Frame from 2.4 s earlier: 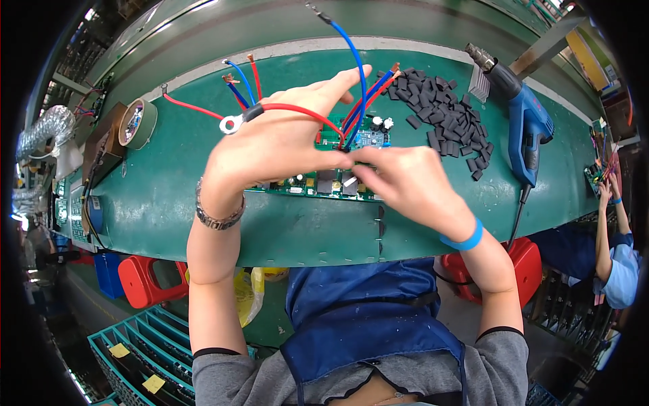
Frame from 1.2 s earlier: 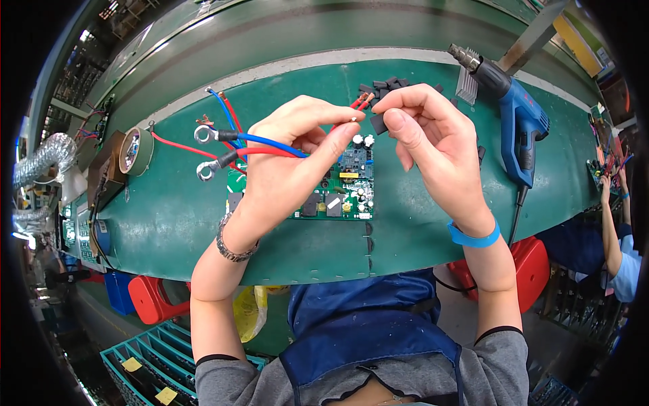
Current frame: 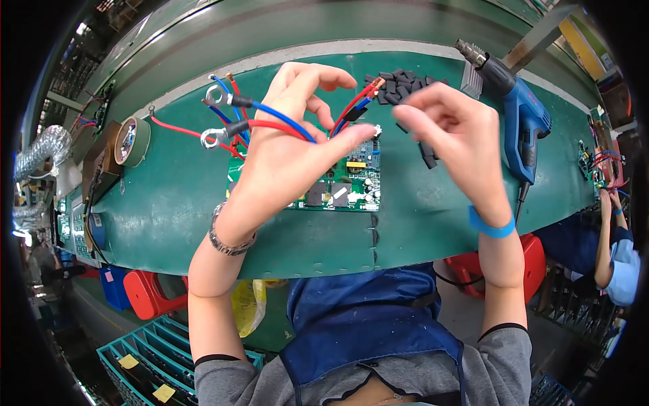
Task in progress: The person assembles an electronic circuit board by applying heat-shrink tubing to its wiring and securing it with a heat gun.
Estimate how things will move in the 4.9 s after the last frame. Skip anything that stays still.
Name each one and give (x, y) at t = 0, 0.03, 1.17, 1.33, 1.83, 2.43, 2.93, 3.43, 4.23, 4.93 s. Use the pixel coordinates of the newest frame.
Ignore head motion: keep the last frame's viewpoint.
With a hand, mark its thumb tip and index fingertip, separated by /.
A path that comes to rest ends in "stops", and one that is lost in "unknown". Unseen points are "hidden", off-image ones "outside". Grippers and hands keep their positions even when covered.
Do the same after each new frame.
black heat-shrink sleeve: hidden hidden (400, 100) (393, 100) (392, 111) (336, 160) hidden hidden hidden hidden
black heat-shrink sleeve: hidden hidden hidden hidden hidden hidden (395, 149) (403, 95) (378, 101) hidden
left hand: (358, 130)/(349, 91) (360, 126)/(349, 95) (375, 114)/(371, 104) (378, 118)/(374, 108) (363, 108)/(363, 103) (341, 121)/(332, 109) (350, 104)/(345, 98) (366, 111)/(366, 100) (364, 118)/(363, 107) (335, 135)/(335, 100)
right hand: (388, 117)/(399, 112) (402, 119)/(413, 117) (409, 92)/(399, 97) (402, 92)/(394, 93) (381, 110)/(386, 108) (357, 163)/(355, 155) (397, 154)/(401, 144) (409, 90)/(406, 87) (382, 89)/(383, 93) (378, 113)/(402, 88)

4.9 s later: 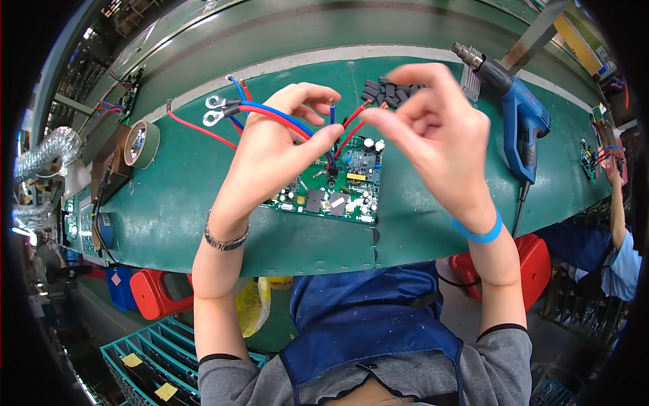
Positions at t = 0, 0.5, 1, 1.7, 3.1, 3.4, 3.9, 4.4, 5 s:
green circuit board with red and blue wires: (307, 177) (319, 175) (317, 176) (321, 175) (315, 181) (314, 182) (312, 183) (311, 186) (336, 221)
left hand: (336, 136)/(337, 103) (326, 165)/(324, 140) (346, 152)/(325, 141) (321, 170)/(317, 160) (323, 177)/(322, 166) (323, 176)/(322, 165) (333, 193)/(328, 162) (321, 195)/(319, 181) (311, 235)/(330, 213)
right hand: (376, 115)/(400, 90) (361, 148)/(352, 135) (350, 142)/(351, 139) (345, 153)/(343, 146) (357, 178)/(351, 162) (357, 177)/(354, 167) (364, 163)/(359, 152) (362, 173)/(355, 157) (435, 167)/(442, 161)

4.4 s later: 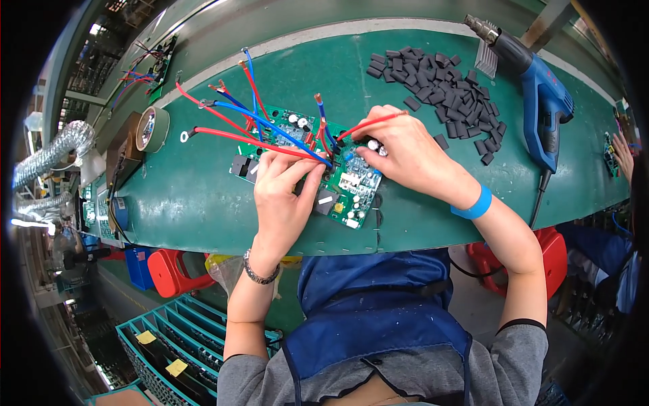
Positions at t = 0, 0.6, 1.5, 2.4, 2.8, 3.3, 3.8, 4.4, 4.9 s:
green circuit board with red and blue wires: (309, 165) (334, 201) stops
black heat-shrink sleeve: (441, 142) (445, 141) (444, 90) (395, 96) (384, 133) hidden hidden hidden hidden
black heat-shrink sleeve: hidden hidden hidden hidden hidden hidden (416, 105) outside outside
left hand: (320, 175)/(317, 160) (306, 215)/(323, 194) (333, 115)/(333, 117) (361, 144)/(361, 126) (277, 266)/(312, 88) (297, 162)/(314, 116) (317, 145)/(314, 140) (337, 51)/(351, 49) (336, 53)/(350, 51)
right hand: (363, 151)/(355, 135) (444, 147)/(452, 141) (440, 97)/(428, 81) (402, 68)/(411, 68) (365, 141)/(372, 131) (387, 169)/(387, 151) (414, 106)/(421, 97) outside outside

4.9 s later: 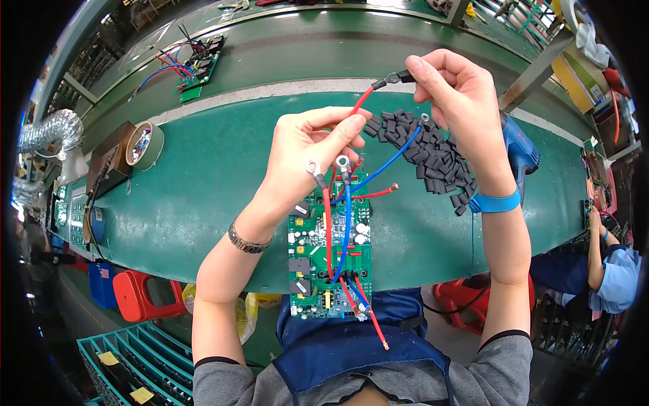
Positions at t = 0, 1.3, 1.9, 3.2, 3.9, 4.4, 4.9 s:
green circuit board with red and blue wires: (202, 66) (202, 66) (202, 66) (202, 66) (202, 66) (244, 59) (202, 149)
black heat-shrink sleeve: (408, 76) (385, 86) (374, 99) hidden hidden hidden hidden
left hand: (361, 120)/(368, 118) (365, 128)/(364, 129) (368, 128)/(366, 130) (343, 203)/(337, 171) (260, 96)/(288, 117) (198, 45)/(204, 47) (160, 190)/(159, 195)
right hand: (408, 63)/(409, 77) (387, 71)/(384, 87) (370, 83)/(371, 91) (369, 210)/(367, 181) (337, 196)/(336, 180) (343, 196)/(338, 196) (344, 169)/(340, 190)

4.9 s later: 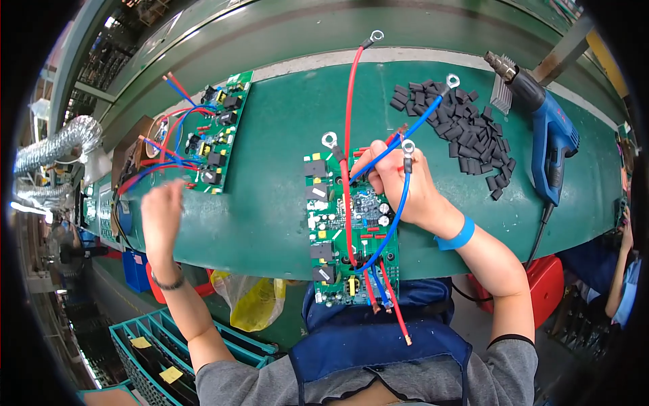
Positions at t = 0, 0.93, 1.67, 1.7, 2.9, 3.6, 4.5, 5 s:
green circuit board with red and blue wires: (352, 227) (345, 228) (336, 234) (334, 233) (337, 235) (329, 236) (307, 245) (303, 244)
black heat-shrink sleeve: hidden (424, 110) (403, 116) (397, 114) hidden hidden hidden hidden
black heat-shrink sleeve: hidden hidden hidden hidden hidden (415, 111) (343, 197) (353, 119)
left hand: (179, 180)/(180, 185) (368, 141)/(366, 131) (383, 133)/(381, 119) (381, 134)/(380, 121) (339, 151)/(330, 142) (352, 151)/(349, 139) (336, 128)/(333, 124) (339, 142)/(338, 119)
right hand: (368, 150)/(366, 172) (423, 110)/(427, 106) (404, 102)/(401, 108) (403, 101)/(399, 107) (353, 164)/(359, 156) (413, 110)/(420, 105) (345, 186)/(331, 179) (359, 114)/(356, 104)

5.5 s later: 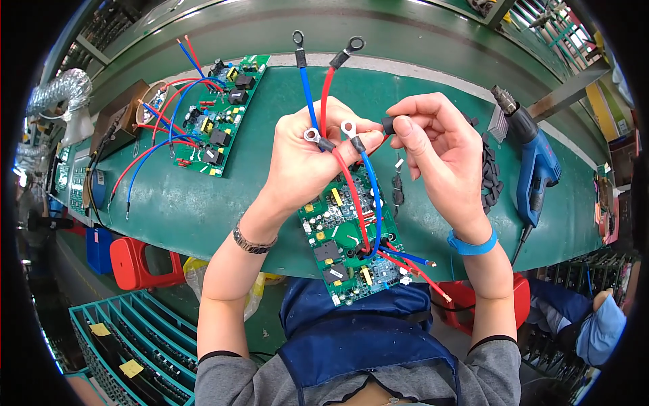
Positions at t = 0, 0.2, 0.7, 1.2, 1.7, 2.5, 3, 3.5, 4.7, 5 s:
black heat-shrink sleeve: hidden hidden hidden hidden hidden (411, 119) (402, 140) (383, 148) hidden hidden
left hand: (376, 142)/(374, 129) (377, 139)/(376, 124) (377, 144)/(367, 126) (364, 147)/(357, 131) (352, 155)/(347, 139) (355, 154)/(357, 139) (375, 153)/(376, 140) (363, 158)/(368, 139) (357, 289)/(366, 227) (390, 260)/(387, 242)
right hand: (399, 122)/(395, 114) (400, 121)/(398, 114) (396, 120)/(397, 114) (378, 131)/(387, 121) (372, 158)/(380, 148) (410, 122)/(415, 114) (405, 145)/(402, 132) (378, 151)/(382, 139) (358, 174)/(352, 133) (345, 132)/(354, 148)

